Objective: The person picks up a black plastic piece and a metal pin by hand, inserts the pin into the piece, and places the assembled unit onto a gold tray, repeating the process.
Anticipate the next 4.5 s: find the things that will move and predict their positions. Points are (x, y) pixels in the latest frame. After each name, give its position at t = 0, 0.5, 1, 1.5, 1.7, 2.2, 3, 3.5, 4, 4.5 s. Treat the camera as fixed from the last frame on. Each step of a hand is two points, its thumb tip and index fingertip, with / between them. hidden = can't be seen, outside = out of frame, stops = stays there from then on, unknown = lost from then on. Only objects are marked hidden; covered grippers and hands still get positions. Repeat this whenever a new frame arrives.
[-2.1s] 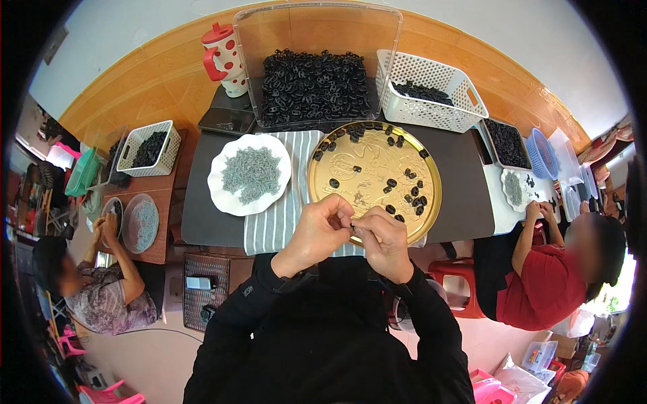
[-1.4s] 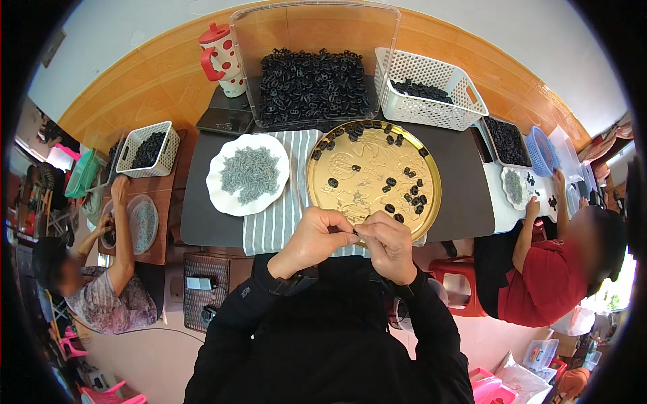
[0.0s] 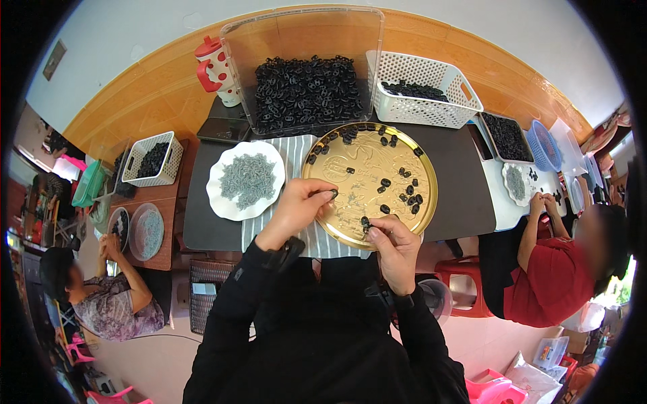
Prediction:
black plastic piece: (367, 228) (346, 221) (346, 221) (341, 225) (342, 228) (342, 238) (346, 246) (348, 252) hidden hidden
black oval plastic piece: (334, 193) (334, 216) (332, 218) (333, 220) (334, 224) (336, 234) (341, 243) (343, 249) hidden hidden
left hand: (330, 197)/(334, 191) (327, 218)/(336, 205) (327, 221)/(334, 209) (328, 226)/(335, 214) (330, 229)/(337, 216) (332, 238)/(337, 231) (336, 253)/(342, 239) (339, 257)/(346, 247) (326, 241)/(333, 227) (323, 244)/(329, 234)
right hand: (371, 232)/(371, 221) (349, 228)/(349, 213) (347, 228)/(348, 213) (342, 231)/(343, 217) (339, 236)/(342, 221) (338, 248)/(339, 229) (341, 255)/(347, 240) (341, 259)/(353, 247) (418, 141)/(416, 132) (388, 192)/(389, 182)

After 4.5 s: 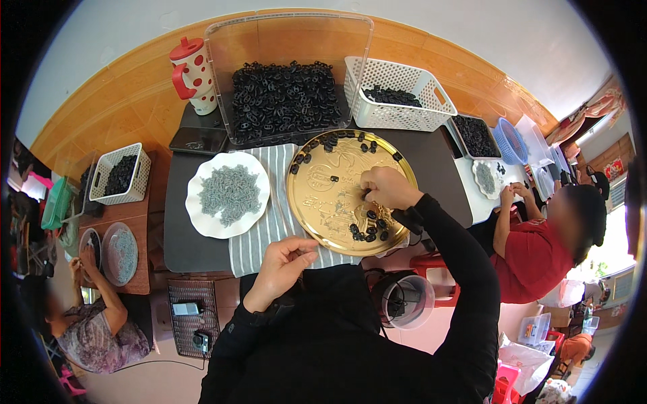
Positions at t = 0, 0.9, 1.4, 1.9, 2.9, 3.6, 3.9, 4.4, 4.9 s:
black plastic piece: (363, 194) (354, 189) (365, 232) (369, 235) (367, 242) (370, 245) (371, 246) (367, 247) (359, 239)
left hand: (315, 255)/(319, 245) (293, 223)/(294, 213) (313, 216)/(318, 210) (313, 218)/(313, 217) (321, 217)/(324, 212) (318, 219)/(319, 216) (317, 225)/(317, 223) (311, 219)/(315, 213) (325, 233)/(327, 228)
right hand: (369, 198)/(370, 189) (356, 190)/(349, 186) (364, 236)/(362, 230) (365, 240)/(363, 233) (364, 245)/(362, 239) (366, 248)/(364, 243) (365, 250)/(364, 245) (362, 249)/(360, 244) (353, 242)/(352, 236)

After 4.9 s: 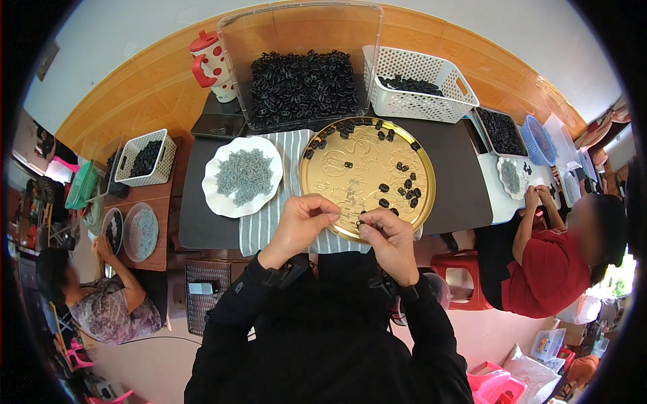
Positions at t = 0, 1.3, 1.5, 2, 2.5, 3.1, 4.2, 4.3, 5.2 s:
black plastic piece: (361, 223) (345, 229) (345, 229) (347, 230) (340, 232) (332, 227) (331, 229) stops
black oval plastic piece: (363, 213) (363, 213) (363, 213) (363, 213) (363, 213) (365, 214) (361, 218) (360, 216) (335, 222)
small metal pin: (341, 214) (343, 222) (341, 229) hidden hidden hidden hidden hidden hidden
left hand: (335, 218)/(337, 213) (344, 236)/(346, 220) (338, 235)/(341, 233) (340, 230)/(343, 224) (334, 233)/(340, 225) (327, 230)/(329, 215) (327, 233)/(329, 221) (328, 234)/(331, 220) (329, 235)/(331, 214)
right hand: (362, 229)/(361, 222) (351, 231)/(349, 225) (352, 229)/(350, 224) (354, 234)/(353, 228) (347, 254)/(346, 247) (366, 220)/(374, 216) (363, 222)/(366, 218) (365, 219)/(366, 215) (344, 222)/(340, 218)

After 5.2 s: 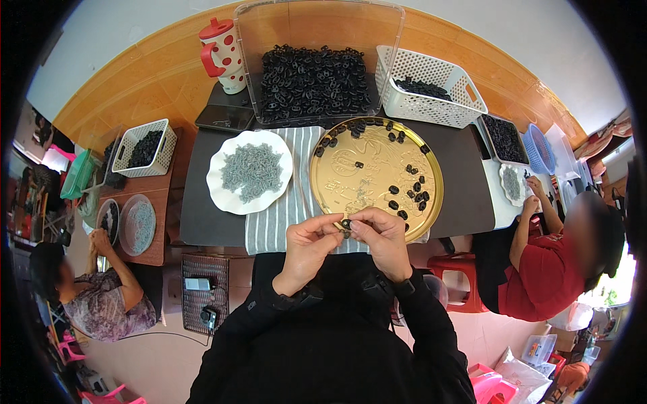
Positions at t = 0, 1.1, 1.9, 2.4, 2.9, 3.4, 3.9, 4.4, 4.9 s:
black oval plastic piece: (346, 223) (348, 230) (347, 238) (351, 236) hidden hidden hidden hidden hidden
black oval plastic piece: (394, 190) (394, 190) (394, 190) (394, 190) (394, 190) (393, 190) (356, 215) (322, 232) (315, 233)
left hand: (339, 235)/(342, 214) (340, 240)/(345, 222) (343, 247)/(345, 232) (343, 246)/(348, 228) (323, 242)/(328, 224) (318, 240)/(323, 226) (344, 241)/(347, 224) (319, 235)/(324, 228) (318, 238)/(319, 226)
right hand: (354, 223)/(350, 219) (351, 240)/(350, 221) (353, 245)/(354, 229) (353, 243)/(350, 233) (425, 114)/(421, 109) (398, 187)/(402, 181) (359, 223)/(361, 217) (353, 208)/(353, 203) (338, 205)/(340, 199)

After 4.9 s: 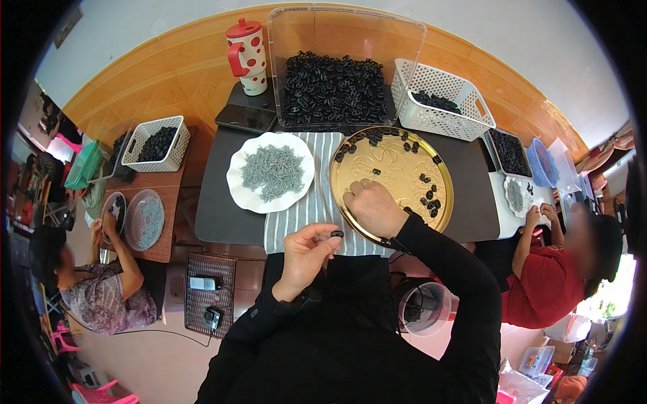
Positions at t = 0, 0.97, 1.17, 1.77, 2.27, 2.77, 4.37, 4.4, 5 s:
black oval plastic piece: (337, 233) (326, 223) stops
black plastic piece: (376, 171) (376, 171) (376, 171) (372, 172) (369, 171) (367, 215) (313, 219) (311, 220) (318, 232)
small metal pin: hidden (384, 186) (407, 189) (412, 214) (405, 217) (381, 218) hidden hidden hidden
left hand: (336, 239)/(338, 227) (324, 229)/(328, 219) (335, 216)/(338, 204) (367, 173)/(377, 170) (363, 171)/(369, 167) (364, 216)/(370, 207) (316, 227)/(319, 214) (309, 225)/(311, 212) (316, 236)/(321, 224)
right hand: (356, 209)/(357, 203) (394, 192)/(390, 189) (415, 197)/(409, 190) (419, 215)/(415, 213) (410, 221)/(406, 219) (385, 221)/(385, 217) (394, 209)/(393, 202) (403, 204)/(402, 199) (409, 227)/(405, 223)

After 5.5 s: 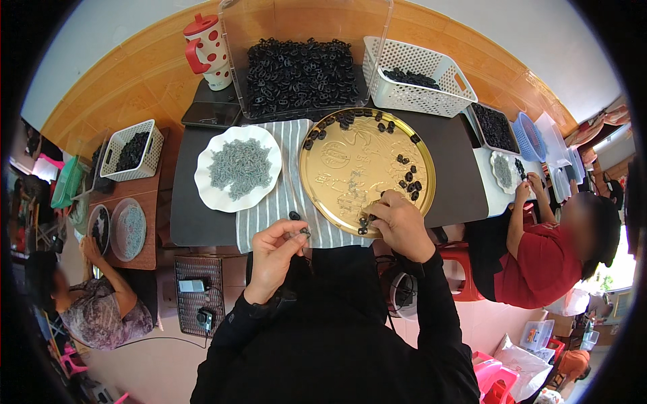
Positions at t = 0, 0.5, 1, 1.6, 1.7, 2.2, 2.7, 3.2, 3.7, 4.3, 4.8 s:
black plastic piece: (305, 232) (291, 227) (307, 233) (316, 235) (316, 234) (317, 233) (320, 234) (323, 237) stops
black oval plastic piece: (371, 217) (375, 215) (354, 213) (327, 227) (325, 227) (321, 229) (322, 231) (325, 234) stops
left hand: (302, 236)/(307, 224) (288, 231)/(292, 218) (306, 239)/(309, 222) (316, 241)/(319, 220) (316, 241)/(318, 220) (316, 240)/(318, 220) (319, 242)/(319, 220) (323, 246)/(322, 224) (327, 248)/(327, 228) stops
right hand: (379, 221)/(373, 212) (378, 220)/(377, 211) (363, 216)/(356, 206) (337, 228)/(328, 217) (335, 229)/(327, 218) (329, 231)/(324, 221) (330, 235)/(323, 223) (332, 238)/(326, 227) unknown

